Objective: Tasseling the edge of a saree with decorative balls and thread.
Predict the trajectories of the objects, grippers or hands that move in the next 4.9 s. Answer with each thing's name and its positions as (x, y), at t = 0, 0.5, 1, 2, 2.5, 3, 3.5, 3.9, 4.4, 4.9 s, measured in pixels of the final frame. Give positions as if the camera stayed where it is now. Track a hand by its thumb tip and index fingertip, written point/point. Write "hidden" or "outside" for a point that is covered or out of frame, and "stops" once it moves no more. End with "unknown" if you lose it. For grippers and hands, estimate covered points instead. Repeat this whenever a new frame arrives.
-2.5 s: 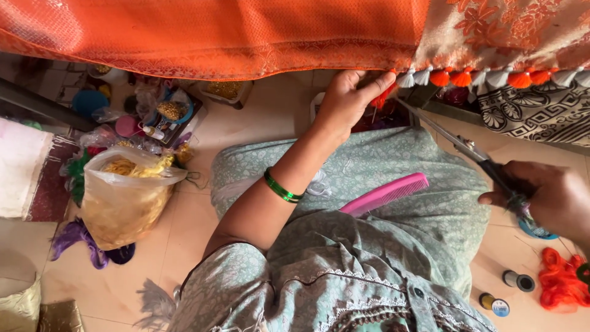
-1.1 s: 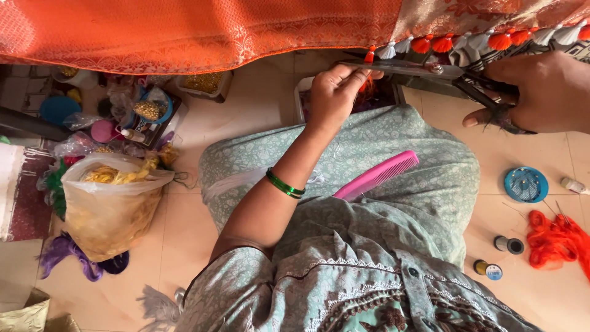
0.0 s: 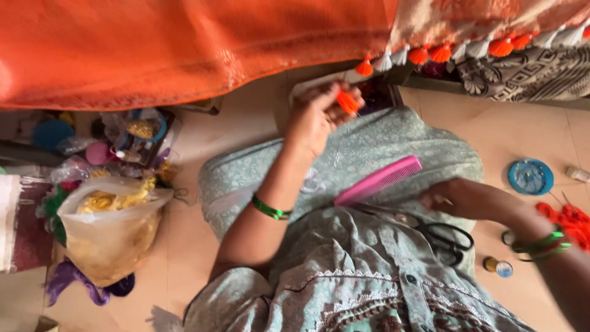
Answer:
pink comb: (379, 180) (379, 180) (379, 180) (379, 180) (379, 180) (379, 180) (379, 180) (379, 180) (376, 183) (410, 161)
small orange thread bundle with needle: (347, 102) (356, 111) (367, 118) (394, 134) (391, 130) (386, 138) (390, 146) (345, 141) (338, 136) (396, 163)
left hand: (335, 85)/(347, 86) (343, 95)/(353, 93) (387, 130)/(381, 104) (388, 154)/(375, 121) (365, 151)/(354, 144) (379, 155)/(372, 153) (386, 156)/(388, 148) (353, 129)/(355, 126) (342, 121)/(344, 120) (365, 116)/(364, 118)
right hand: (427, 209)/(414, 197) (387, 96)/(379, 95) (378, 117)/(381, 108) (401, 124)/(407, 118) (425, 116)/(430, 119) (418, 119)/(421, 121) (394, 140)/(397, 135) (383, 200)/(379, 185) (373, 202)/(360, 184) (423, 166)/(416, 158)

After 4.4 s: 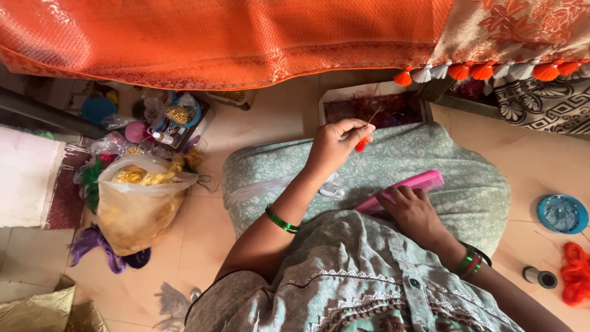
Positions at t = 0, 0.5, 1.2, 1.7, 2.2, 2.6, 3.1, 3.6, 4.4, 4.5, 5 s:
pink comb: (399, 192) (435, 174) (516, 213) (475, 219) (487, 215) (478, 207) (427, 221) stops
small orange thread bundle with needle: (363, 143) (418, 177) (480, 215) (458, 204) (451, 211) (417, 180) (427, 174) (440, 165) (394, 124) (399, 125) (406, 126)
left hand: (369, 129)/(371, 128) (392, 127)/(391, 129) (475, 218)/(477, 214) (448, 214)/(448, 211) (442, 218)/(444, 214) (424, 172)/(425, 173) (417, 186)/(415, 174) (408, 177)/(403, 171) (394, 89)/(403, 92) (399, 99)/(402, 93) (400, 111)/(404, 99)
right hand: (390, 214)/(379, 194) (446, 183)/(440, 175) (512, 225)/(521, 222) (479, 229)/(476, 213) (487, 228)/(488, 212) (478, 218)/(484, 205) (421, 182)/(422, 172) (474, 149)/(476, 147) (420, 105)/(419, 104) (422, 112)/(419, 107) (420, 117)/(418, 109)

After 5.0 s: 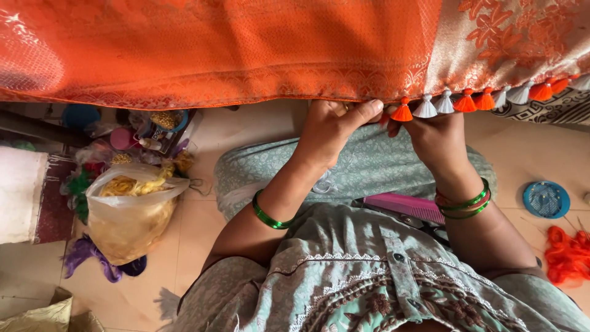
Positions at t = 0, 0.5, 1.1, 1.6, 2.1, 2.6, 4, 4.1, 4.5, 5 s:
small orange thread bundle with needle: (383, 118) (373, 125) (375, 119) (385, 113) (377, 114) (386, 116) (397, 108) (394, 107) (387, 100) (386, 102)
left hand: (374, 104)/(378, 91) (378, 101)/(386, 109) (378, 100)/(381, 88) (382, 104)/(389, 93) (379, 90)/(392, 102) (386, 92)/(399, 100) (389, 106)/(395, 99) (388, 105)/(399, 101) (380, 99)/(393, 100) (383, 101)/(390, 105)
right hand: (396, 108)/(394, 101) (386, 110)/(386, 100) (400, 101)/(387, 106) (397, 94)/(398, 84) (411, 90)/(418, 96) (439, 79)/(463, 65) (423, 136)/(458, 124) (394, 148)/(430, 144) (363, 167)/(381, 149) (397, 85)/(387, 75)

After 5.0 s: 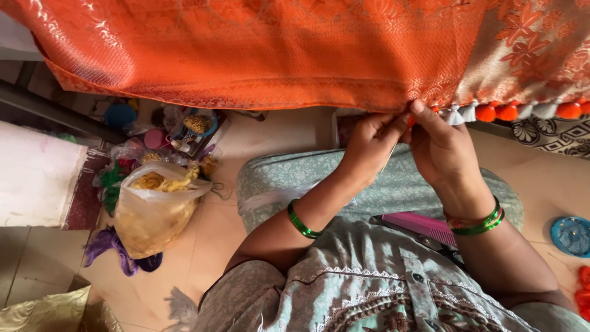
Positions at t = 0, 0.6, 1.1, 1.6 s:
left hand: (408, 119)/(414, 123) (409, 111)/(416, 107) (407, 118)/(411, 111) (412, 103)/(417, 98)
right hand: (424, 104)/(415, 94) (412, 124)/(410, 107) (425, 112)/(411, 112) (414, 141)/(406, 138)

